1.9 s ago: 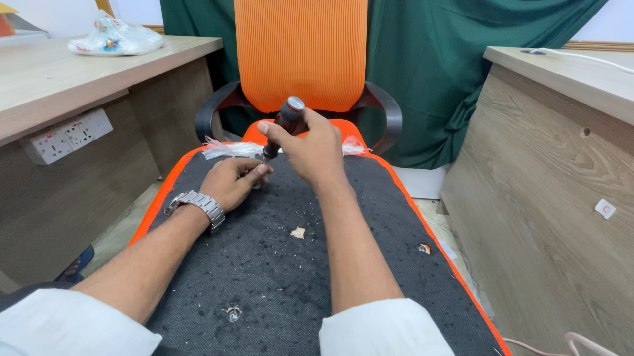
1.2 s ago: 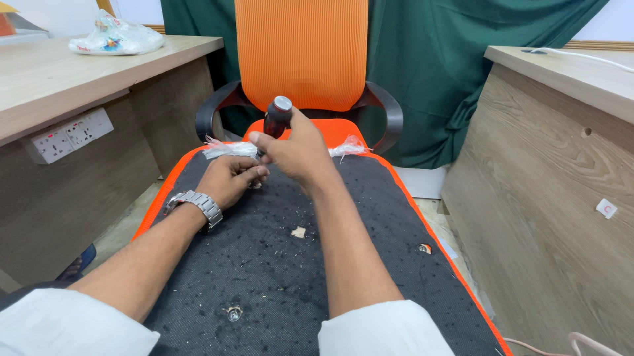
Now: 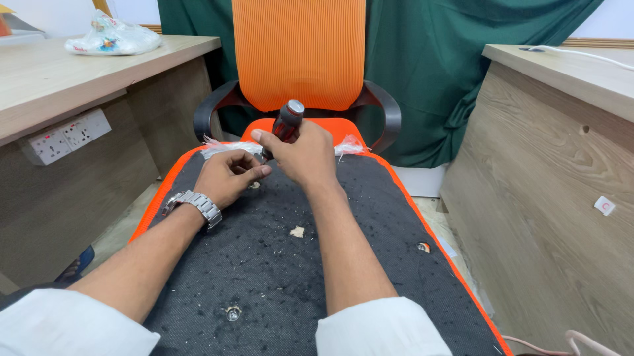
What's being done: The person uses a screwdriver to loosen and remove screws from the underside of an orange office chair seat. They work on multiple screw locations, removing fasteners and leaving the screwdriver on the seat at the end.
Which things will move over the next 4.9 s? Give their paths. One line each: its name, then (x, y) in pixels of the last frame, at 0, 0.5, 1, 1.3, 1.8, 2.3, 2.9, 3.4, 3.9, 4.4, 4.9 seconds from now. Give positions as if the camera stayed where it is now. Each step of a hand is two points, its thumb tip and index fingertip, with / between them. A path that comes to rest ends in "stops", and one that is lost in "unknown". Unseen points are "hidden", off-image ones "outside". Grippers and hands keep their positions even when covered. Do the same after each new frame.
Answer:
right hand: (261, 139)/(283, 144) (260, 134)/(280, 135) (263, 142)/(279, 137) (261, 135)/(271, 123) (266, 137)/(281, 126) (263, 142)/(283, 131) (255, 141)/(285, 148) (255, 133)/(276, 140) (260, 136)/(277, 140) (261, 138)/(279, 131) (267, 134)/(277, 118)

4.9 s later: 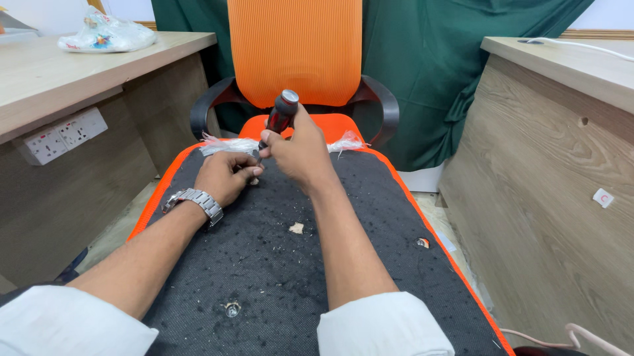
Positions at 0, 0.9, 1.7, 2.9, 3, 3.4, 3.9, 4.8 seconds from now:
red and black screwdriver: (276, 122) (275, 120) (282, 127) (279, 123) (279, 122) (265, 119) (281, 125) (346, 146)
left hand: (260, 170)/(258, 169) (262, 170)/(258, 167) (263, 170)/(259, 170) (263, 171)/(258, 165) (260, 171)/(254, 168) (260, 169)/(252, 169) (263, 171)/(257, 169) (252, 181)/(242, 168)
right hand: (264, 132)/(274, 115) (262, 132)/(270, 116) (262, 134)/(284, 139) (261, 134)/(279, 135) (261, 136)/(280, 136) (257, 136)/(274, 132) (260, 139)/(282, 141) (328, 115)/(346, 140)

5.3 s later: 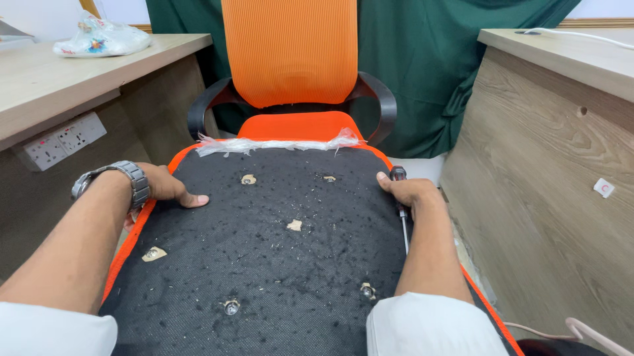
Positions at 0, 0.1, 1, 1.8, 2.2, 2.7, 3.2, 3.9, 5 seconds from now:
red and black screwdriver: (401, 198) (400, 196) (343, 147) (342, 113) (341, 111) (345, 114) (326, 108) (317, 106) (318, 106)
orange-edged chair seat with black underside: (292, 245) (290, 244) (252, 242) stops
left hand: (203, 203)/(161, 194) (198, 197)/(162, 190) (306, 187)/(307, 176) (290, 180)/(306, 170) (298, 181)/(307, 169) (304, 184)/(311, 169) (311, 182)/(310, 170) (309, 180)/(308, 171) (306, 178)/(307, 164)
right hand: (376, 177)/(395, 196) (373, 178)/(395, 196) (319, 157)/(354, 169) (329, 104)/(345, 109) (326, 99)/(340, 105) (333, 104)/(346, 111) (308, 107)/(329, 102) (296, 106)/(316, 102) (303, 105)/(313, 104)

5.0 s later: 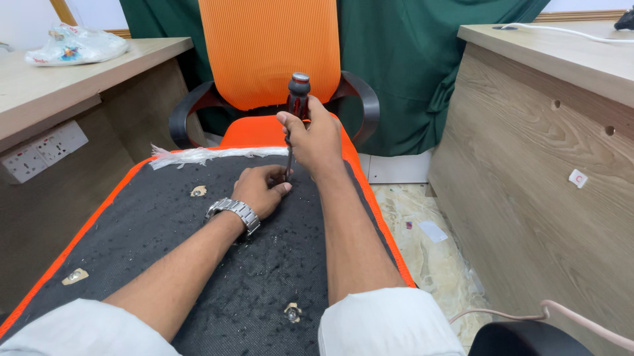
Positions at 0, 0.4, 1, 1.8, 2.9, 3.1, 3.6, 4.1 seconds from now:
red and black screwdriver: (295, 115) (295, 109) (284, 113) (289, 105) (296, 94) (290, 94) (291, 95) (308, 94)
left hand: (288, 186)/(289, 172) (288, 184)/(288, 170) (286, 184)/(285, 177) (283, 182)/(285, 166) (282, 172)/(282, 154) (281, 173)/(281, 156) (281, 175)/(281, 158) (288, 177)/(290, 157)
right hand: (280, 115)/(290, 113) (280, 112)/(294, 106) (273, 123)/(279, 111) (273, 112)/(285, 111) (280, 96)/(289, 96) (273, 98)/(281, 98) (273, 98)/(281, 98) (290, 96)/(298, 101)

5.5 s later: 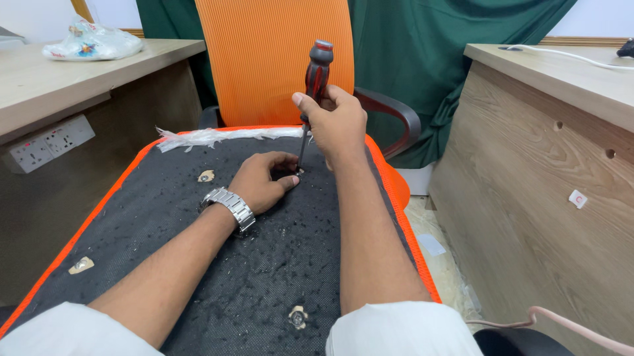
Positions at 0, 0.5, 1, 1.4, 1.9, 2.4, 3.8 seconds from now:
red and black screwdriver: (313, 92) (318, 96) (303, 103) (312, 101) (318, 101) stops
left hand: (295, 179)/(295, 159) (297, 177)/(296, 158) (294, 170)/(295, 163) (293, 174)/(296, 164) (294, 177)/(291, 174) (293, 175)/(293, 168) (293, 175)/(298, 166)
right hand: (298, 97)/(305, 99) (305, 101)/(309, 101) (282, 122)/(295, 112) (294, 122)/(304, 120) (300, 116)/(312, 116) (296, 124)/(310, 119) (294, 122)/(308, 124)

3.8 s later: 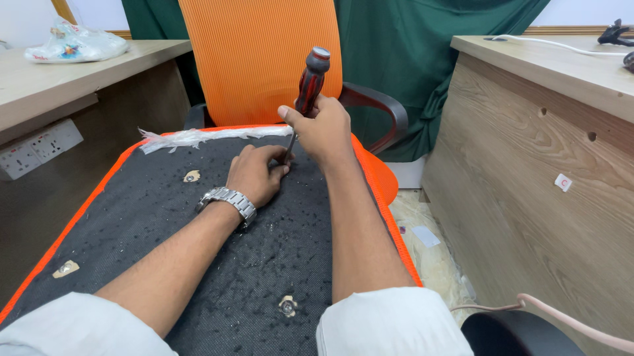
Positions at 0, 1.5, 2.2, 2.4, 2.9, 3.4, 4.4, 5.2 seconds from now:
red and black screwdriver: (306, 96) (304, 96) (306, 94) (306, 94) (278, 110) (248, 128) (270, 127) (301, 134)
left hand: (285, 168)/(289, 160) (285, 170)/(289, 160) (283, 171)/(286, 159) (281, 172)/(285, 159) (281, 185)/(283, 173) (281, 186)/(281, 175) (283, 199)/(283, 187) (282, 206)/(287, 183)
right hand: (284, 114)/(298, 116) (286, 120)/(297, 108) (285, 118)/(301, 109) (286, 119)/(301, 113) (274, 135)/(278, 113) (255, 153)/(256, 129) (270, 151)/(275, 130) (287, 142)/(300, 142)

